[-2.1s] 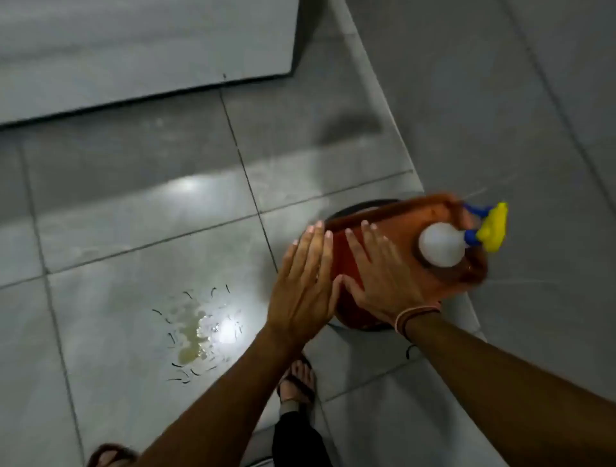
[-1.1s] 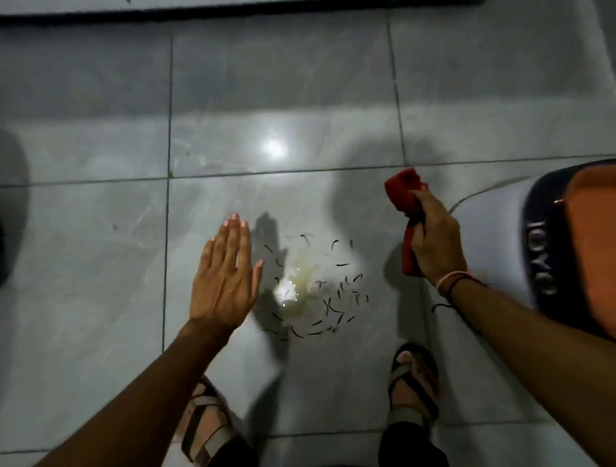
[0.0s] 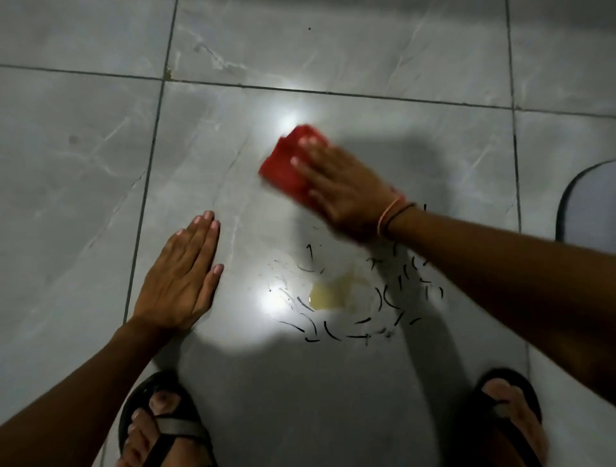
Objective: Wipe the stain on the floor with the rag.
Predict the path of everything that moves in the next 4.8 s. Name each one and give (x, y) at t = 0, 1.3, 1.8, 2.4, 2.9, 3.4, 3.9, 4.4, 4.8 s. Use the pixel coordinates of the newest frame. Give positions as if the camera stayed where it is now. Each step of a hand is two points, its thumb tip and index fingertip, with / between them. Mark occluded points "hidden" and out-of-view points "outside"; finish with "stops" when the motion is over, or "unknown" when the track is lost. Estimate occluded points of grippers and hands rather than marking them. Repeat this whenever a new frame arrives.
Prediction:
red rag: (313, 178) (306, 332) (328, 337) (320, 348) (307, 326) (468, 187) (446, 265) (388, 329) (400, 252)
right hand: (313, 186)/(306, 155) (306, 345)/(274, 325) (315, 370)/(289, 337) (304, 379)/(279, 353) (287, 353)/(271, 316) (441, 175)/(458, 144) (431, 284)/(416, 248) (378, 349)/(352, 320) (369, 255)/(385, 218)

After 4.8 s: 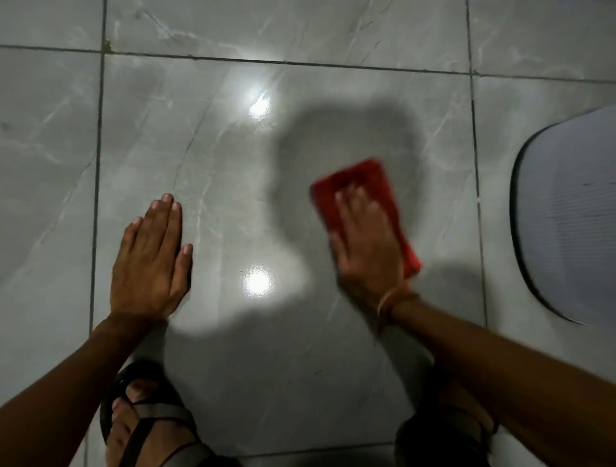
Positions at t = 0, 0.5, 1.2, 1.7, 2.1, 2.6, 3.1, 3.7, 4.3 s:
red rag: (366, 223) (407, 172) (350, 226) (376, 139) (334, 366) (397, 162) (332, 270) (266, 197) (379, 238)
right hand: (337, 229)/(350, 191) (368, 170)/(388, 139) (317, 246)/(324, 202) (350, 134)/(359, 100) (338, 392)/(302, 378) (366, 155)/(384, 125) (331, 288)/(303, 271) (259, 215)/(234, 202) (344, 231)/(371, 200)

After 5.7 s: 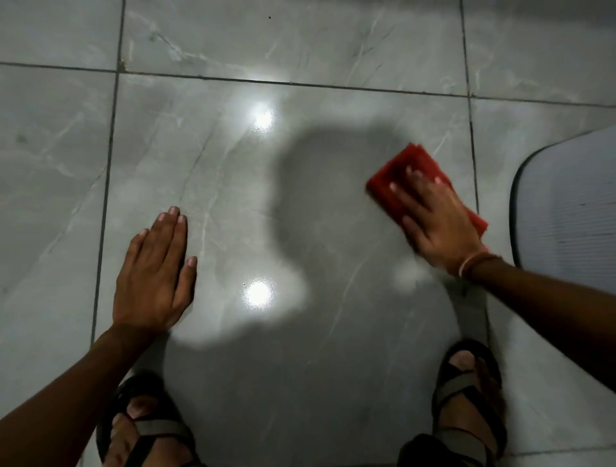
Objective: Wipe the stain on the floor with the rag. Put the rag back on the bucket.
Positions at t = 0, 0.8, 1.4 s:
red rag: (425, 197) (362, 235) outside
left hand: (188, 256)/(176, 215) (198, 257)/(177, 219) outside
right hand: (404, 216)/(396, 182) (353, 263)/(335, 220) outside

